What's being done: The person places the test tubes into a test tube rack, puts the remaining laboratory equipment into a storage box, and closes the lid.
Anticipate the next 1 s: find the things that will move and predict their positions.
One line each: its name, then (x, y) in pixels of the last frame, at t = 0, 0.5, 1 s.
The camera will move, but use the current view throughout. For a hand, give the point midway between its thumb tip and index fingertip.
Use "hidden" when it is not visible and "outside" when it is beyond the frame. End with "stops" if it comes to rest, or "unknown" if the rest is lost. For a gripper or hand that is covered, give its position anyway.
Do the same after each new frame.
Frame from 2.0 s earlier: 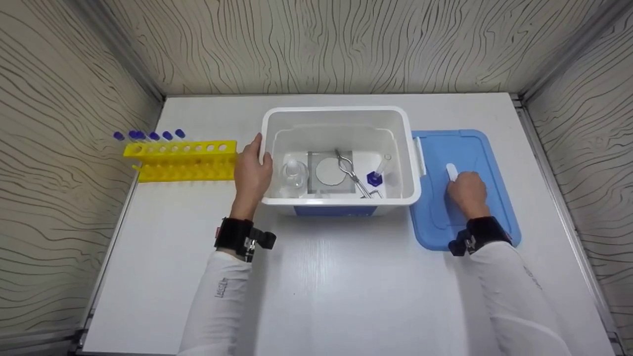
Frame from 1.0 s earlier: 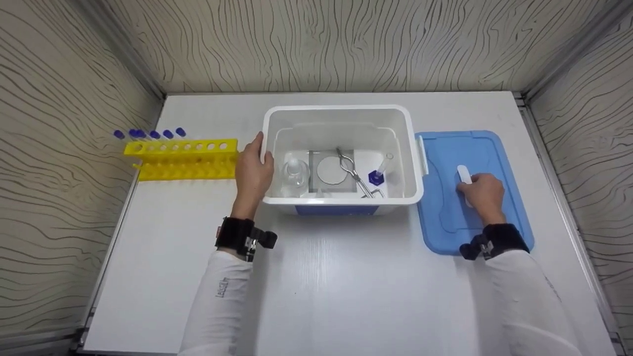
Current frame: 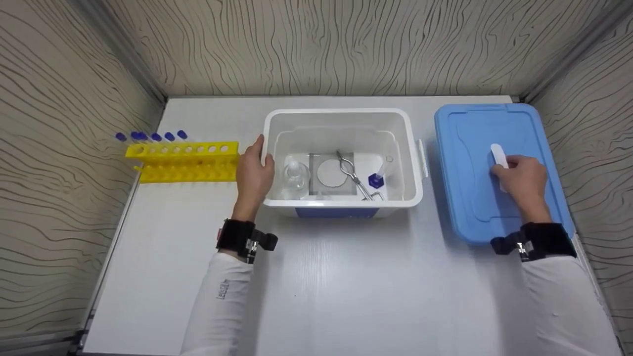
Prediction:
blue storage box lid with white handle: (501, 170) (508, 149) (500, 124)
right hand: (506, 172) (514, 151) (510, 127)

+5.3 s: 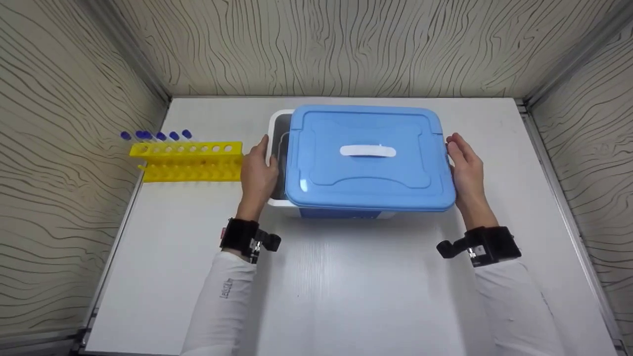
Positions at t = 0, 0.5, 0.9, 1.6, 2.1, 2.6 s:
blue storage box lid with white handle: (369, 157) (366, 156) (363, 154) (358, 153) (351, 151) (344, 152)
left hand: (279, 153) (278, 153) (278, 153) (267, 146) (258, 150) (256, 154)
right hand: (462, 146) (447, 152) (445, 150) (440, 146) (434, 144) (426, 144)

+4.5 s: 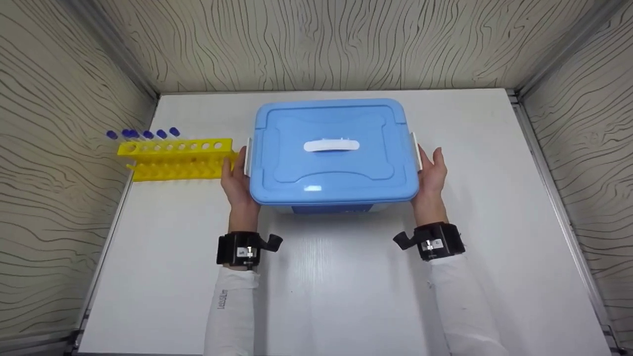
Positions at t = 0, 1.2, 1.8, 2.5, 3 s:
left hand: (245, 158) (255, 153) (263, 156) (266, 155) (270, 154)
right hand: (432, 152) (434, 141) (419, 143) (414, 145) (412, 146)

